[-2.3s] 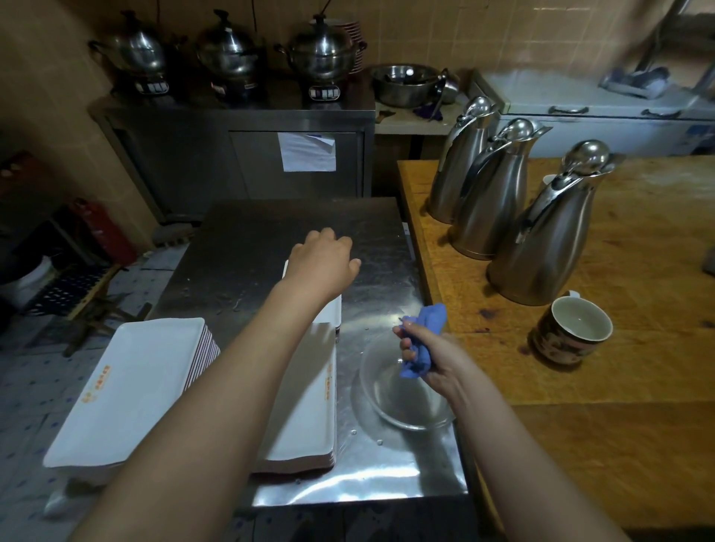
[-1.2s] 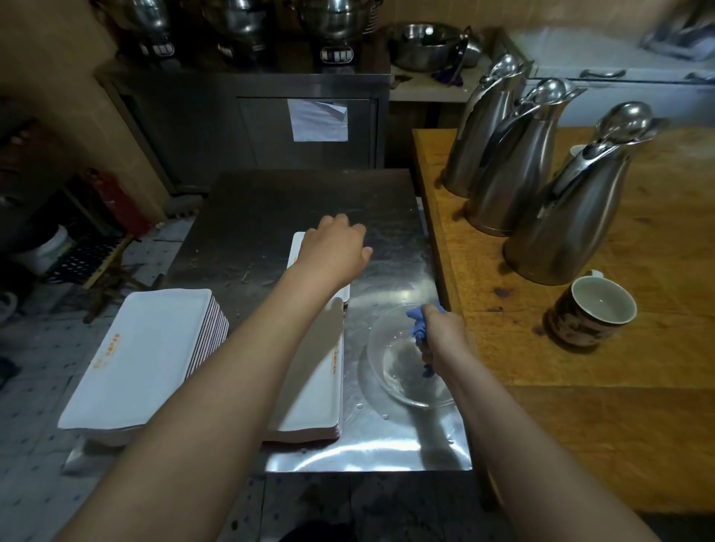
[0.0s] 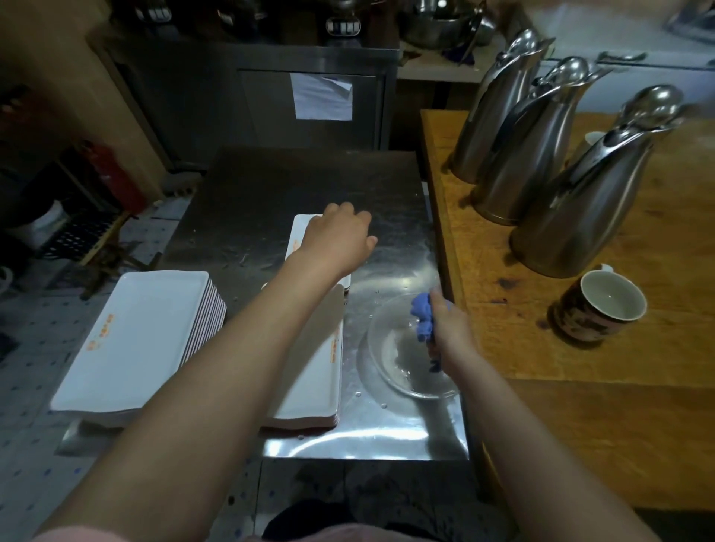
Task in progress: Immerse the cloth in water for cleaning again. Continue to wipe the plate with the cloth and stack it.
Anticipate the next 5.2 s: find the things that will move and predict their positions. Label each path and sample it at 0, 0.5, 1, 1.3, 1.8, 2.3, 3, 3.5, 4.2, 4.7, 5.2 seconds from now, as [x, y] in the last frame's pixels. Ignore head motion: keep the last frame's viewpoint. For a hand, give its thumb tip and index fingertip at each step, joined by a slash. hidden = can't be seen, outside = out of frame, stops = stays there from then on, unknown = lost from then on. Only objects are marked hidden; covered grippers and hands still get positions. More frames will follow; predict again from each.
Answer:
blue cloth: [423, 320] [433, 296] [432, 306] [430, 306] [431, 299] [419, 306] [366, 266] [346, 263] [343, 259] [361, 261] [281, 220]
white rectangular plate: [299, 238] [299, 238] [299, 238] [299, 238] [299, 238] [299, 238] [299, 238] [299, 238] [299, 222] [266, 196] [229, 134]
left hand: [373, 231]/[361, 216] [369, 222]/[359, 207] [371, 226]/[360, 212] [371, 225]/[360, 212] [362, 223]/[352, 211] [333, 197]/[326, 181] [277, 187]/[271, 173] [288, 226]/[288, 222] [300, 254]/[290, 251] [267, 222]/[267, 229] [261, 196]/[265, 200]
right hand: [431, 286]/[409, 309] [435, 280]/[420, 286] [436, 276]/[428, 294] [412, 295]/[422, 302] [424, 279]/[420, 290] [433, 278]/[413, 286] [369, 250]/[358, 256] [349, 244]/[342, 253] [346, 241]/[335, 250] [361, 241]/[361, 253] [277, 201]/[289, 200]

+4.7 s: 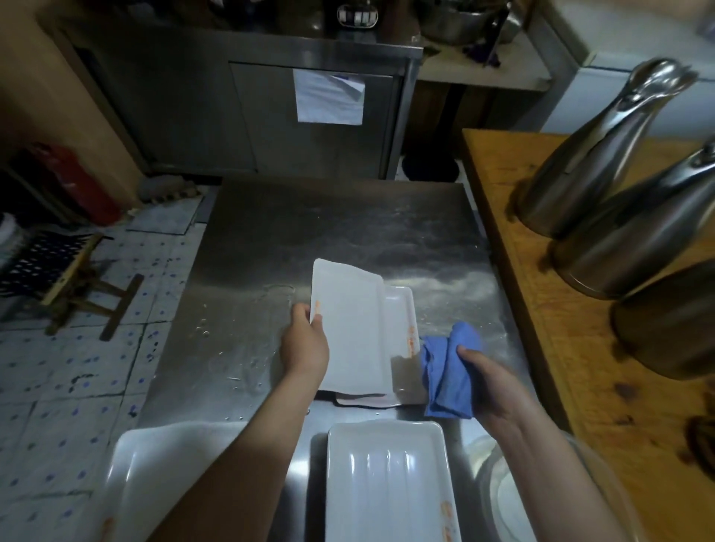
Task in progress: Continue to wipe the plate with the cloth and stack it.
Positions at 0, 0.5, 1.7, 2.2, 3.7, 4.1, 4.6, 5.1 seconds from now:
blue cloth: [449, 372] [379, 374] [459, 427] [469, 421] [469, 453] [436, 541] [446, 500] [469, 530]
white rectangular plate: [351, 329] [379, 285] [449, 499] [438, 483] [443, 505] [408, 483] [403, 477] [401, 474]
left hand: [313, 309]/[313, 319] [333, 315]/[336, 317] outside [377, 537]/[437, 536] outside [338, 539]/outside [326, 535]/outside [331, 538]/outside
right hand: [451, 348]/[442, 354] [378, 349]/[385, 335] [462, 419]/[445, 333] [483, 423]/[486, 339] [489, 453]/[474, 377] [459, 498]/[448, 412] [459, 480]/[490, 402] [481, 518]/[486, 502]

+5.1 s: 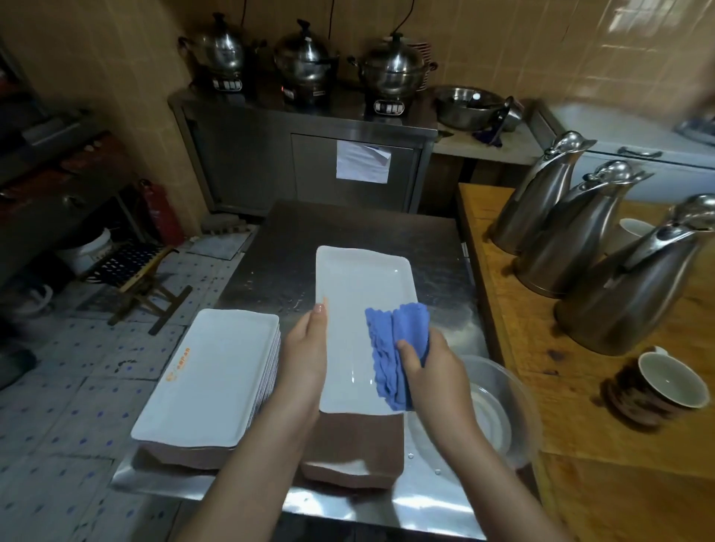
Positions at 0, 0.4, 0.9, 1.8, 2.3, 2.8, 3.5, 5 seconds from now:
blue cloth: [397, 349] [406, 341] [422, 367] [399, 351] [403, 326] [404, 320] [436, 318] [553, 369]
white rectangular plate: [364, 330] [368, 356] [347, 394] [356, 392] stops
white rectangular plate: hidden hidden [372, 303] [372, 303] [369, 302] [366, 295] [375, 271] [499, 274]
left hand: [319, 300]/[341, 313] [319, 325]/[343, 339] [312, 363]/[308, 400] [317, 341]/[320, 357] [347, 298]/[336, 308] [344, 288]/[340, 292] [344, 262]/[351, 270] [460, 271]/[460, 258]
right hand: [402, 337]/[409, 337] [416, 319]/[419, 322] [433, 334]/[433, 341] [407, 324]/[406, 334] [406, 305]/[405, 316] [411, 301]/[409, 309] [442, 293]/[441, 303] [557, 335]/[554, 347]

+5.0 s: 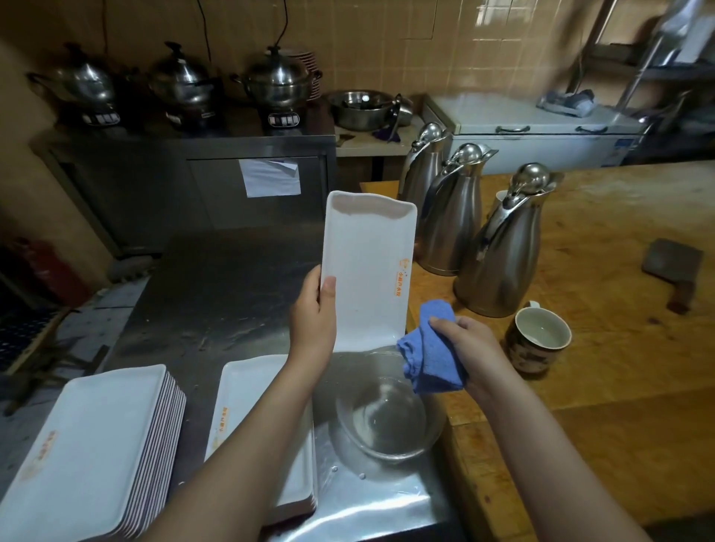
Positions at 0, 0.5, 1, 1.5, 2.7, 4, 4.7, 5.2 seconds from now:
blue cloth: [431, 350] [423, 353] [422, 356] [424, 361] [234, 348] [225, 288] [218, 298] [218, 316]
white rectangular plate: [368, 272] [358, 276] [364, 283] [359, 291] [251, 297] [177, 343] [167, 342] [166, 336]
left hand: [329, 277]/[331, 263] [318, 283]/[322, 270] [321, 288]/[325, 274] [320, 296]/[324, 282] [214, 336]/[234, 338] [148, 323]/[169, 324] [137, 322]/[166, 317] [128, 317]/[154, 316]
right hand: [428, 317]/[430, 328] [420, 322]/[422, 331] [418, 323]/[420, 333] [419, 328]/[421, 336] [226, 331]/[235, 316] [220, 286]/[227, 259] [208, 306]/[228, 272] [217, 318]/[221, 286]

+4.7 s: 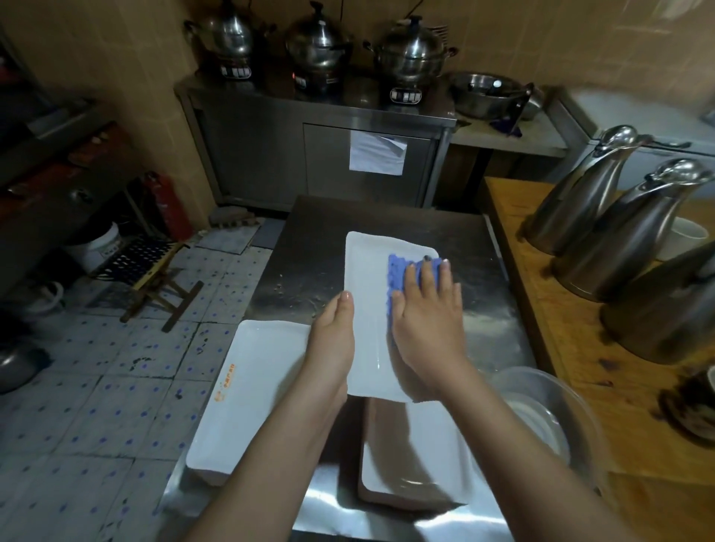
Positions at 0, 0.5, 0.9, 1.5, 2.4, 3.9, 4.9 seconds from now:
blue cloth: [404, 279] [399, 297] [376, 334] [411, 309] [424, 331] [473, 377] [458, 403]
white rectangular plate: [388, 318] [384, 311] [375, 316] [403, 337] [411, 320] [415, 416] [417, 416]
left hand: [345, 288]/[365, 290] [335, 282]/[352, 285] [329, 289]/[347, 292] [358, 301]/[374, 305] [369, 293]/[386, 299] [380, 391]/[373, 391] [377, 396]/[357, 374]
right hand: [399, 286]/[415, 255] [402, 300]/[403, 268] [379, 344]/[376, 305] [417, 311]/[413, 286] [432, 320]/[425, 291] [481, 352]/[482, 330] [458, 382]/[461, 389]

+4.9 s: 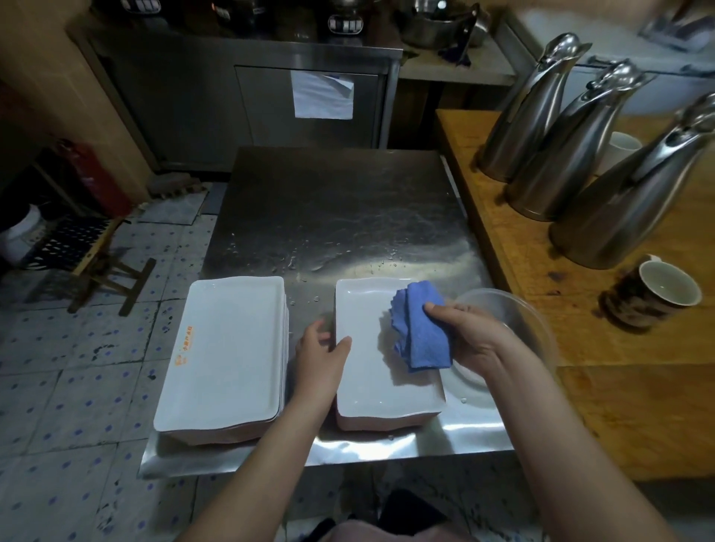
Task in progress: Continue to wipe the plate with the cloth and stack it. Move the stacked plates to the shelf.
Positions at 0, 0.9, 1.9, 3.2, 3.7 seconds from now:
blue cloth: [421, 326] [447, 265] [455, 277] stops
stack of white rectangular plates: [225, 353] [225, 353] [225, 353] [225, 353] [240, 351]
left hand: [346, 335]/[325, 319] [366, 223]/[361, 208] [291, 220]/[286, 206] [158, 357]/[151, 341] [204, 354]/[194, 314]
right hand: [421, 308]/[424, 314] [443, 259]/[445, 258] [433, 193]/[435, 177] [268, 348]/[286, 323] [258, 346]/[263, 324]

